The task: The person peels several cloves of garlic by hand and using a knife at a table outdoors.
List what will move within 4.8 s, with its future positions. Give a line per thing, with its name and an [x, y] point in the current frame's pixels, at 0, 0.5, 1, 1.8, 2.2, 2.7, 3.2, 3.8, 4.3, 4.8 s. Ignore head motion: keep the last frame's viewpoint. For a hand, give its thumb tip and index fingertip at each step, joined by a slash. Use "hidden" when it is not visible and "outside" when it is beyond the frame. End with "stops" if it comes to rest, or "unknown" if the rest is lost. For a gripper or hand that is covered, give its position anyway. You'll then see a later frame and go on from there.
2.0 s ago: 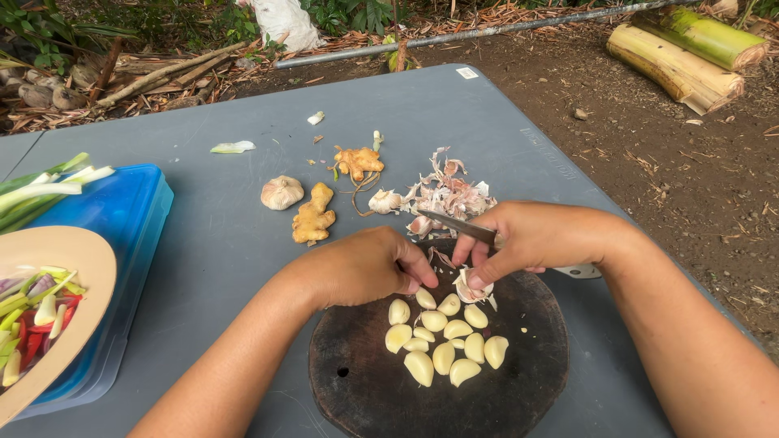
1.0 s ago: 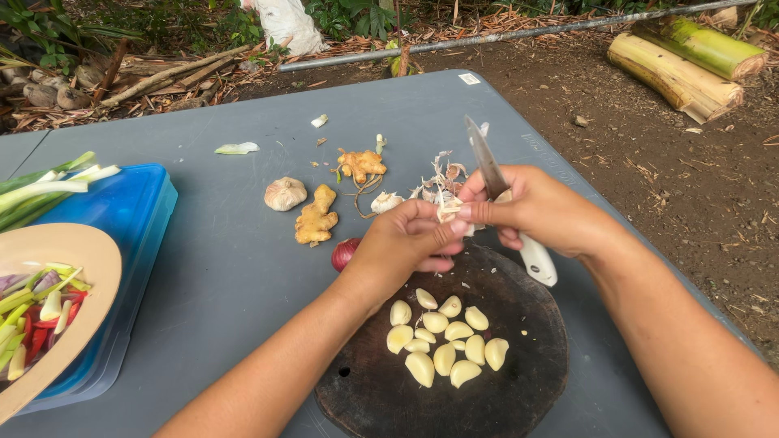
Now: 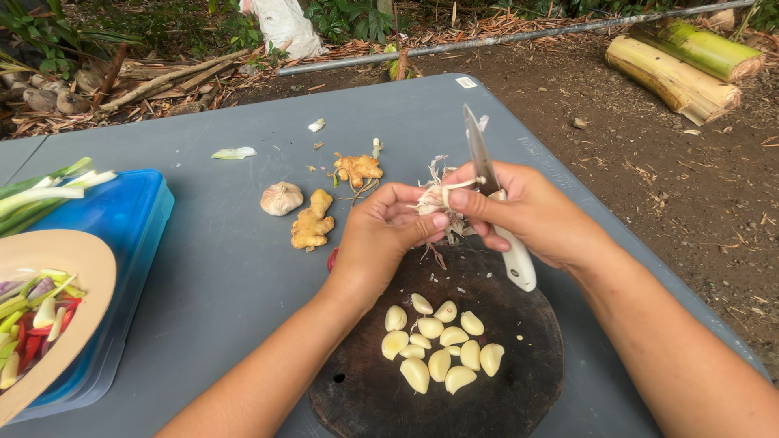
white-handled paring knife: [497, 201] [492, 214] [519, 228] [461, 208] [472, 215] [461, 184] [481, 211] [482, 223] [450, 197] [480, 221]
small garlic clove: [430, 204] [442, 213] [403, 178] [415, 195] [431, 183] [440, 174] [420, 173] [418, 185] [413, 186] [422, 178]
garlic bulb remnant with papery stem: [443, 195] [457, 203] [475, 249] [450, 270] stops
left hand: [441, 217]/[432, 200] [449, 228]/[433, 218] [405, 189]/[395, 171] [424, 202]/[412, 199] [428, 195]/[418, 185] [444, 180]/[432, 183] [415, 181]/[420, 157] [418, 190]/[418, 176] [417, 189]/[411, 181] [416, 188]/[415, 172]
right hand: [456, 196]/[445, 195] [457, 196]/[447, 210] [476, 258]/[467, 251] [441, 212]/[426, 175] [453, 198]/[428, 171] [454, 181]/[438, 158] [467, 177]/[434, 173] [452, 204]/[429, 166] [446, 206]/[425, 167] [463, 183]/[432, 167]

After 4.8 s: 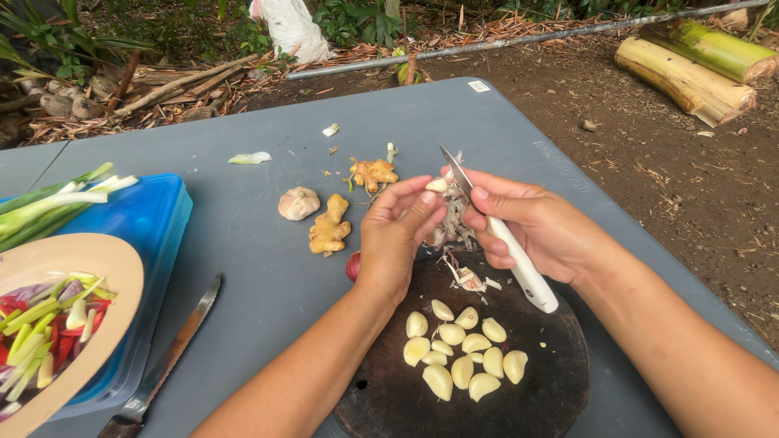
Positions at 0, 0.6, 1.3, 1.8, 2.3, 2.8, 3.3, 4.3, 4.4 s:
white-handled paring knife: [497, 229] [516, 219] [481, 208] [516, 213] [507, 227] [469, 206] [501, 227] [508, 231] [522, 211]
small garlic clove: [437, 185] [437, 192] [441, 200] [438, 192] [438, 191] [440, 200] [444, 195] [450, 205] [441, 213]
left hand: [430, 195]/[429, 180] [449, 203]/[431, 185] [448, 207]/[432, 192] [445, 207]/[436, 180] [445, 205]/[435, 185] [438, 206]/[432, 191] [441, 208]/[439, 187] [446, 210]/[449, 197] [447, 221]/[449, 203]
right hand: [480, 191]/[447, 174] [490, 186]/[466, 165] [465, 215]/[441, 181] [490, 185]/[465, 163] [477, 204]/[451, 177] [465, 218]/[439, 171] [479, 201]/[447, 184] [490, 201]/[456, 184] [502, 178]/[470, 159]

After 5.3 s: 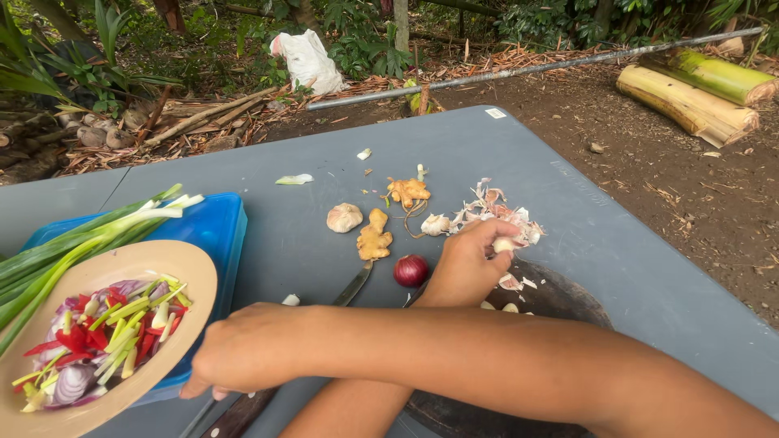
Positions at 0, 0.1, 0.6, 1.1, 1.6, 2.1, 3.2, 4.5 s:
white-handled paring knife: [231, 383] [206, 414] [208, 378] [208, 378] [208, 378] hidden hidden hidden
long dark-handled knife: [348, 293] [348, 293] [236, 387] [368, 182] [470, 168] [530, 137] [515, 152] [492, 177]
small garlic clove: [503, 245] [497, 238] [464, 229] [442, 217] [449, 202] [456, 186] [470, 194] [453, 188]
left hand: [507, 253]/[515, 233] [504, 247]/[503, 227] [474, 236]/[469, 211] [452, 224]/[455, 206] [461, 197]/[461, 180] [458, 189]/[452, 158] [458, 197]/[467, 185] [446, 198]/[448, 183]
right hand: [221, 396]/[193, 400] [245, 408]/[228, 397] [278, 360]/[248, 355] [401, 155]/[365, 161] [503, 169]/[485, 139] [532, 153]/[515, 138] [495, 194]/[493, 164] [491, 190]/[475, 164]

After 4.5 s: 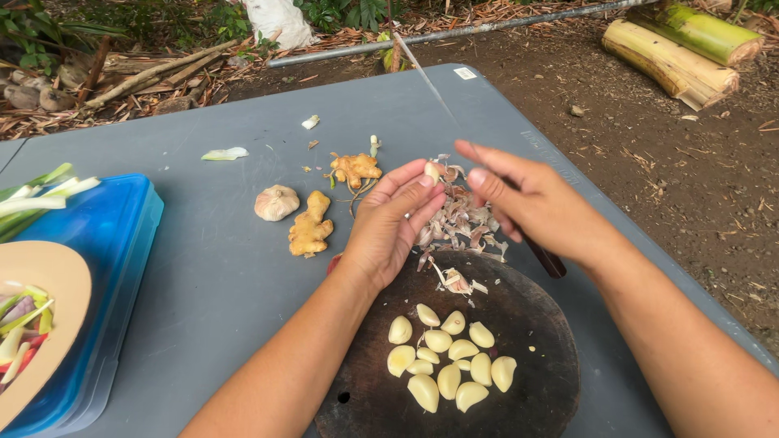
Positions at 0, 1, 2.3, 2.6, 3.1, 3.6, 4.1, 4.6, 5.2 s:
long dark-handled knife: [477, 158] [466, 180] [467, 180] [459, 185] stops
right hand: [474, 176]/[457, 144] [471, 184]/[442, 158] [471, 183]/[442, 156] [464, 195]/[441, 160] [463, 196]/[440, 160] [468, 196]/[442, 161] [473, 190]/[446, 159] stops

